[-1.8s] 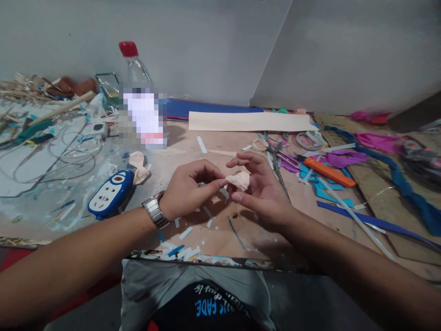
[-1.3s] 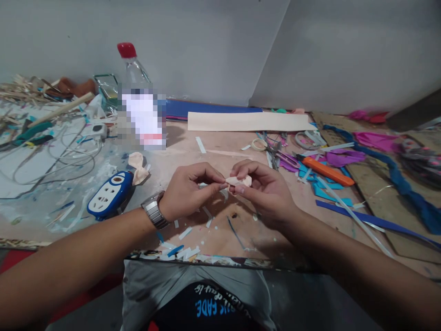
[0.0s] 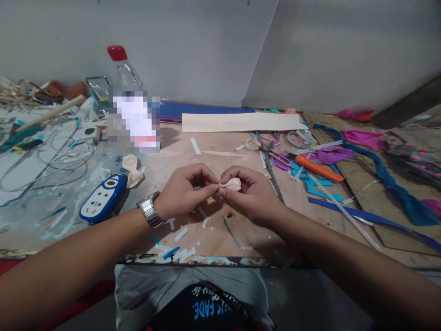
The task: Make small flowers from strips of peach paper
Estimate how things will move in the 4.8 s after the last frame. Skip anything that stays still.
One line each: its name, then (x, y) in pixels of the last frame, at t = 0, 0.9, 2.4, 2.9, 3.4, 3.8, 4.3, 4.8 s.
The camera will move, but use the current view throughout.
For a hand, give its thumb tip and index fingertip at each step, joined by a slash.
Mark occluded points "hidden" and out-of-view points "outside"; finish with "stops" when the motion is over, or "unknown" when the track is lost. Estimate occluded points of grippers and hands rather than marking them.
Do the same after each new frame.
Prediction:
small peach paper flower: (232, 184) (232, 183) (231, 182) (232, 184) (231, 181) (231, 184) (231, 182) (225, 190)
left hand: (220, 187)/(216, 185) (222, 185)/(217, 182) (222, 187)/(224, 179) (221, 182)/(219, 185) (221, 180)/(216, 182) (224, 182)/(216, 180) stops
right hand: (216, 190)/(221, 185) (218, 189)/(222, 182) (219, 188)/(222, 176) (219, 190)/(221, 178) (221, 185)/(225, 174) (220, 188)/(220, 176) (217, 190)/(222, 176) (217, 198)/(217, 185)

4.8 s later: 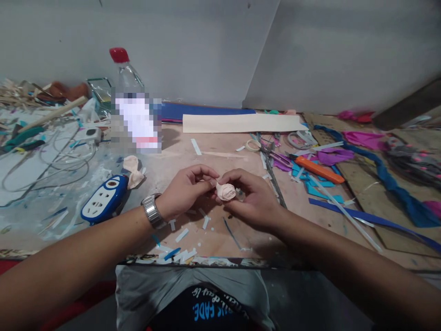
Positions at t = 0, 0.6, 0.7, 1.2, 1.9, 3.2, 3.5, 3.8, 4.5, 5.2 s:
small peach paper flower: (225, 191) (229, 183) (229, 182) (231, 181) (228, 180) (234, 185) (223, 178) (205, 152) (177, 160) (154, 166)
left hand: (222, 182)/(218, 178) (224, 194)/(222, 195) (224, 192)/(221, 199) (222, 188)/(220, 181) (216, 183)/(215, 181) (222, 185)/(220, 186) (216, 181)/(214, 181) (217, 200)/(220, 201) (220, 201)/(220, 203) (220, 200)/(221, 203)
right hand: (218, 199)/(218, 186) (217, 194)/(221, 183) (217, 194)/(221, 182) (216, 191)/(223, 185) (221, 189)/(220, 171) (220, 187)/(222, 185) (222, 178)/(225, 180) (198, 155)/(197, 156) (146, 166)/(144, 173) (176, 145)/(172, 144)

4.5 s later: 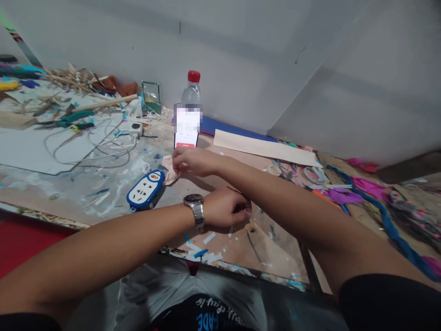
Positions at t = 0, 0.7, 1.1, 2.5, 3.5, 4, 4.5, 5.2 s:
small peach paper flower: (214, 170) (187, 170) stops
long folded peach paper strip: (266, 148) (266, 148) (267, 148) (265, 169) (254, 225) (252, 229) stops
left hand: (249, 216)/(247, 217) (249, 214)/(248, 217) (250, 215)/(249, 217) (244, 193)/(245, 189) (254, 194)/(245, 181) (258, 199)/(251, 182) (251, 187)/(242, 171) (259, 196)/(242, 160)
right hand: (182, 169)/(179, 174) (214, 156)/(209, 154) (248, 158)/(246, 158) (291, 162)/(288, 159) (268, 216)/(265, 214) (263, 194)/(260, 180) (257, 198)/(256, 189) (259, 201)/(257, 194)

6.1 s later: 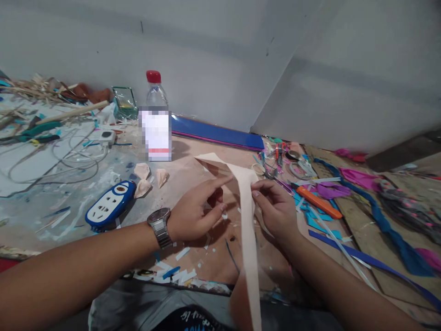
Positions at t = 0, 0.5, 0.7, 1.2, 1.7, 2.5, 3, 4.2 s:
long folded peach paper strip: (248, 234) (245, 235) (244, 237) (242, 237) (228, 237) (213, 233) (212, 230) hidden
left hand: (225, 206)/(233, 179) (229, 209)/(234, 188) (232, 214)/(236, 193) (226, 206)/(231, 187) (239, 206)/(237, 213) (219, 194)/(226, 179) (214, 186)/(217, 172) (217, 176)/(218, 173)
right hand: (252, 190)/(251, 189) (247, 191)/(247, 189) (247, 193)/(246, 191) (254, 200)/(253, 200) (237, 216)/(231, 210) (250, 201)/(248, 196) (246, 200)/(244, 187) unknown

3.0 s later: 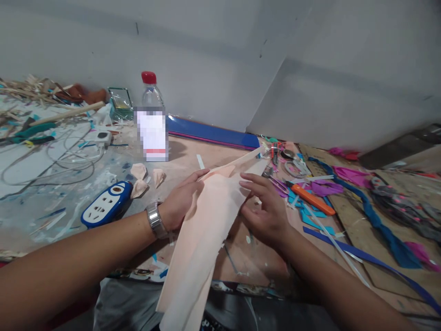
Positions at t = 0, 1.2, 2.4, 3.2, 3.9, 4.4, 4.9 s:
long folded peach paper strip: (208, 228) hidden (223, 190) (221, 194) (217, 190) (206, 168) (208, 163)
pink-handled thread snips: (278, 183) hidden hidden (275, 177) (254, 190) (214, 270) (225, 236)
left hand: (209, 185)/(212, 171) (212, 175)/(214, 172) (212, 199)/(215, 182) (218, 204)/(213, 178) (215, 199)/(207, 168) (199, 170)/(191, 154) (204, 176)/(197, 156)

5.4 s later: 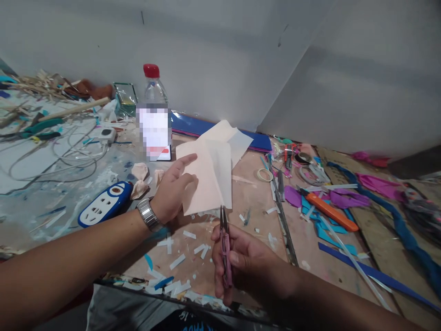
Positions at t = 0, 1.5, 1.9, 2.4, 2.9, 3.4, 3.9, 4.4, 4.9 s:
long folded peach paper strip: (209, 167) (219, 164) (219, 163) (218, 166) (216, 166) (217, 167) stops
pink-handled thread snips: (226, 246) (229, 263) (231, 260) (236, 252) (238, 249) (239, 246) (240, 244) (242, 241) (243, 239)
left hand: (198, 176)/(197, 157) (212, 171)/(214, 160) (212, 161)/(215, 154) (213, 171)/(211, 155) (213, 171)/(212, 157) (213, 174)/(215, 162) (212, 175)/(216, 162) stops
right hand: (227, 255)/(212, 239) (233, 261)/(212, 252) (232, 249)/(215, 251) (240, 239)/(223, 245) (240, 237)/(222, 247) (241, 231)/(224, 240) (241, 227)/(227, 240) (244, 225)/(229, 235) (242, 223)/(231, 235)

